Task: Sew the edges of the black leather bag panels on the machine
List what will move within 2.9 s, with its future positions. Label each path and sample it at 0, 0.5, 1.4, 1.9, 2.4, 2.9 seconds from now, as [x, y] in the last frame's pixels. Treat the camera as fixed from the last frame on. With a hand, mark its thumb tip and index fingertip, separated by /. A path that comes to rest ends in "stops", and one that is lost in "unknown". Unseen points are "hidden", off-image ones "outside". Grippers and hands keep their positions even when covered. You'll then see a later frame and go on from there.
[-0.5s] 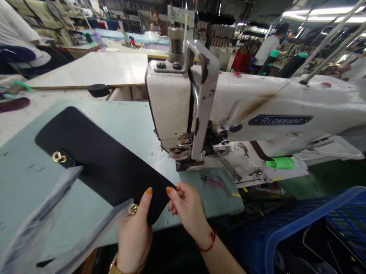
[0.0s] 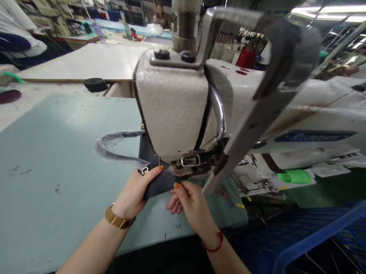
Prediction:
wide black leather panel with wrapped handle: [153, 164] [157, 175] [156, 166] [156, 166] [154, 162] [148, 152]
left hand: [165, 167]/[167, 163] [169, 165]/[170, 159] [166, 171]/[167, 172] [167, 168]/[167, 169] unknown
right hand: [176, 182]/[170, 197] [176, 178]/[168, 192] [169, 178]/[163, 195] [170, 176]/[162, 191] [168, 173]/[158, 186] [168, 174]/[162, 189]

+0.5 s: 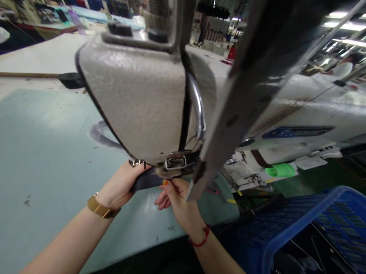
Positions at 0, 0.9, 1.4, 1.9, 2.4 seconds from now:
wide black leather panel with wrapped handle: [146, 177] [145, 168] [144, 167] [142, 163] [134, 153]
left hand: [158, 166]/[159, 160] [155, 172]/[157, 173] [155, 169]/[156, 170] unknown
right hand: [166, 179]/[158, 193] [158, 180]/[153, 197] [160, 177]/[151, 193] [158, 174]/[147, 188] [157, 176]/[151, 191]

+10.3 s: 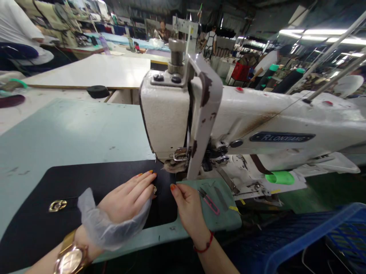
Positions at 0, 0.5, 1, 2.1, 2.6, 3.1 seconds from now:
wide black leather panel with wrapped handle: [86, 198] [90, 196] [108, 195] [100, 191] [102, 186] [100, 185]
right hand: [172, 185]/[176, 201] [173, 183]/[177, 200] [171, 189]/[169, 198] [170, 202]/[168, 215] [172, 200]/[166, 213] [169, 200]/[166, 218]

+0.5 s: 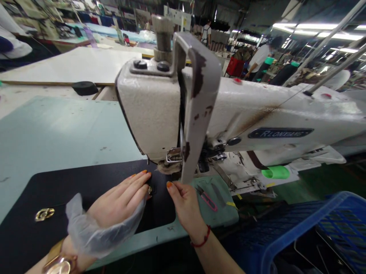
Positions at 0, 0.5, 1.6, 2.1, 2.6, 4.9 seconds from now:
wide black leather panel with wrapped handle: [80, 202] [101, 199] [91, 196] [93, 191] [91, 189] [130, 172]
right hand: [169, 183]/[174, 200] [168, 190]/[166, 198] [166, 203]/[165, 216] [168, 201]/[163, 215] [165, 201]/[164, 219] [167, 173]/[165, 188]

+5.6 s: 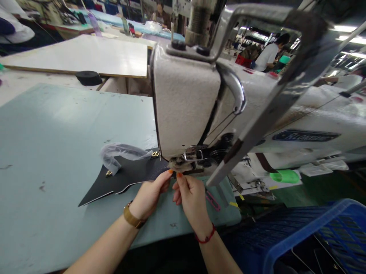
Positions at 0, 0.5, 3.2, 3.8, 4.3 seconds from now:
wide black leather panel with wrapped handle: [129, 174] [127, 174] [165, 227] [164, 231] [164, 219]
left hand: [171, 170]/[163, 185] [172, 170]/[162, 185] [158, 218]/[161, 205] [166, 218]/[157, 205] [164, 208]/[162, 200]
right hand: [178, 173]/[174, 191] [173, 200]/[168, 216] [176, 216]/[173, 228] [175, 227]/[173, 241] [176, 213]/[171, 227]

